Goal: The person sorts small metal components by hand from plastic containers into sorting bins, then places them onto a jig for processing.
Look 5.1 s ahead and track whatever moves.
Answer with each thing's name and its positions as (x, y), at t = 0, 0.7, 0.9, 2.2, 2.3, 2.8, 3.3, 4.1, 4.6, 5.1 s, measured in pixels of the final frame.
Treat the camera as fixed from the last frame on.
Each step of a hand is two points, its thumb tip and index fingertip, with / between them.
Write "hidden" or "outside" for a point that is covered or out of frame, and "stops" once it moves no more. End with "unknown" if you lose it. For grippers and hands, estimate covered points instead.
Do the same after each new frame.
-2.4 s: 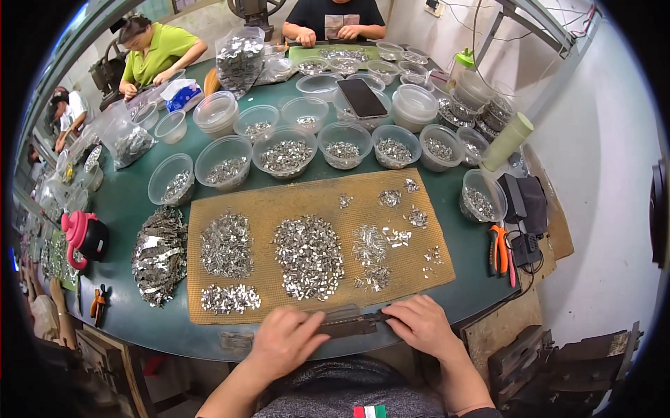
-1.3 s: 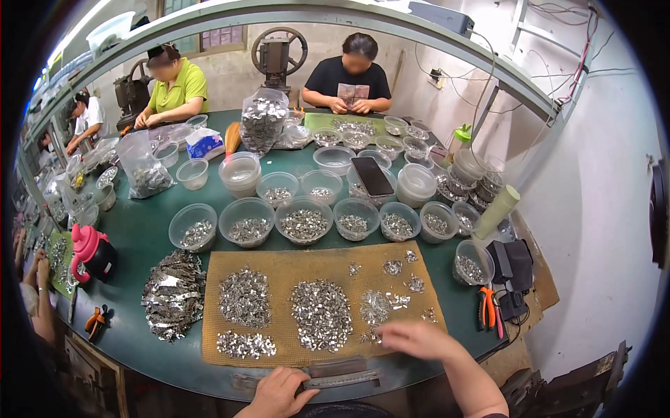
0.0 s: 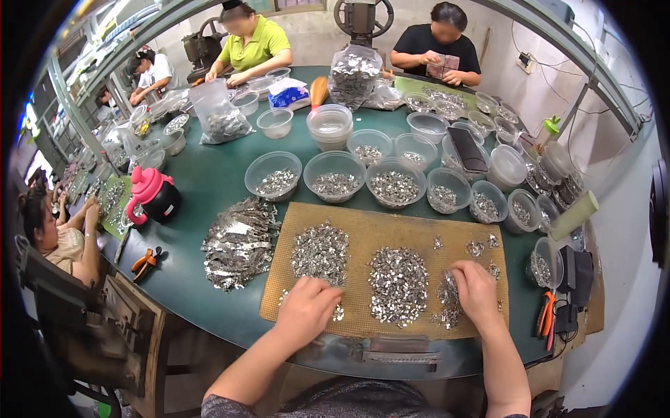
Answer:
long slotted metal jig bar: (401, 357) (408, 344) (408, 345) (410, 346) (410, 346) (412, 345) (409, 354) (407, 346) stops
left hand: (338, 303)/(340, 295) (353, 279)/(356, 275) (356, 277)/(357, 274) (377, 336)/(379, 330) (377, 339)/(378, 333) (387, 348)/(389, 342) (384, 362)/(391, 353) (354, 281)/(356, 278) (359, 302)/(360, 299) (363, 320)/(362, 316)
right hand: (452, 273)/(455, 270) (438, 350)/(440, 344) (439, 350)/(440, 344) (465, 317)/(467, 310) (460, 316)/(463, 311) (466, 319)/(470, 317) (470, 323)/(471, 321) (443, 347)/(445, 342) (436, 352)/(436, 345) (460, 324)/(464, 318)

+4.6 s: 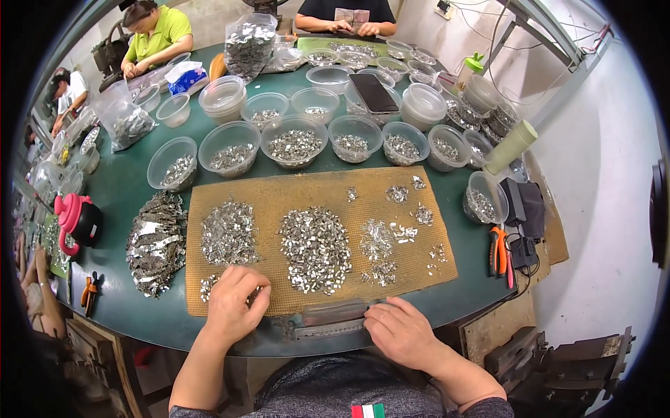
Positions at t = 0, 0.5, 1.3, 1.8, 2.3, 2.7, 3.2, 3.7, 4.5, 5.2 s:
left hand: (266, 289)/(265, 286) (277, 308)/(274, 304) (286, 315)/(285, 299) (296, 321)/(294, 315) (313, 338)/(314, 331) (326, 334)/(327, 329) (317, 339)/(318, 330) (269, 320)/(268, 311) (251, 263)/(249, 258) (270, 308)/(267, 299)
right hand: (373, 329)/(369, 322) (395, 291)/(398, 284) (364, 328)/(362, 319) (366, 330)/(362, 321) (365, 330)/(364, 324) (372, 326)/(370, 318) (385, 289)/(386, 283) (392, 293)/(396, 291) (377, 319)/(377, 313) (360, 332)/(356, 323)

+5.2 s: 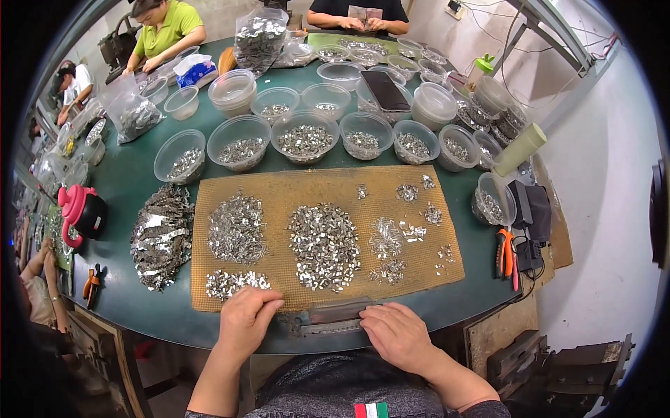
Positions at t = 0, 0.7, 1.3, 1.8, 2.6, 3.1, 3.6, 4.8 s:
long slotted metal jig bar: (339, 327) (351, 325) (342, 332) (327, 347) (333, 345) (334, 330) (333, 331) (334, 342)
left hand: (279, 304)/(276, 295) (332, 332)/(332, 326) (325, 344)/(328, 335) (317, 354)/(317, 343) (242, 277)/(237, 274) (257, 265)/(259, 261) (251, 266)/(248, 263) (242, 274)/(238, 272)
right hand: (369, 330)/(365, 320) (380, 324)/(379, 316) (377, 327)/(373, 317) (269, 274)/(266, 267) (332, 294)/(330, 289) (370, 326)/(368, 320) (357, 331)/(353, 323) (275, 268)/(275, 264)

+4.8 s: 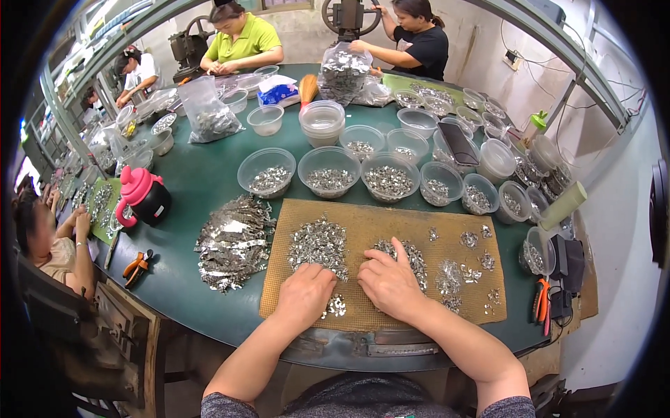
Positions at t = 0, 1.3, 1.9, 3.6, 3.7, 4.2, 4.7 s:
left hand: (332, 284)/(330, 282) (380, 331)/(379, 327) (389, 333)/(390, 331) (391, 332)/(393, 324) (392, 332)/(394, 324) (407, 345)/(418, 328) (355, 286)/(359, 279)
right hand: (363, 283)/(364, 279) (419, 344)/(421, 339) (420, 349)/(420, 342) (416, 344)/(416, 339) (416, 345)/(416, 339) (415, 345)/(417, 335) (424, 343)/(427, 338)

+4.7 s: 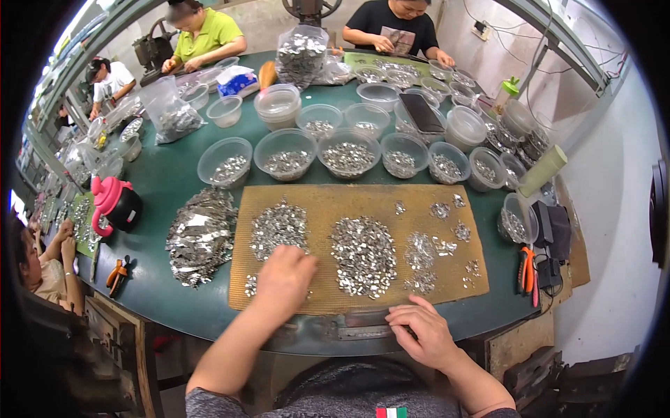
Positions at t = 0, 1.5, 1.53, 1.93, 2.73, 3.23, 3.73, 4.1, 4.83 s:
long slotted metal jig bar: (372, 332) (369, 340) (369, 341) (371, 330) (368, 328) (368, 328) (361, 329) (359, 330) (385, 319)
left hand: (312, 271)/(314, 263) (354, 323)/(358, 309) (345, 316)/(348, 303) (301, 263)/(298, 260) (307, 277)/(306, 268) (365, 327)/(367, 314) (348, 324)/(351, 312) (345, 330)/(348, 321) (357, 334)/(370, 318)
right hand: (392, 328)/(394, 323) (378, 329)/(380, 325) (380, 329)/(383, 325) (391, 324)/(393, 319) (379, 333)/(376, 322) (379, 330)/(378, 321) (375, 331)/(375, 324) (373, 335)/(371, 326) (409, 337)/(414, 305)

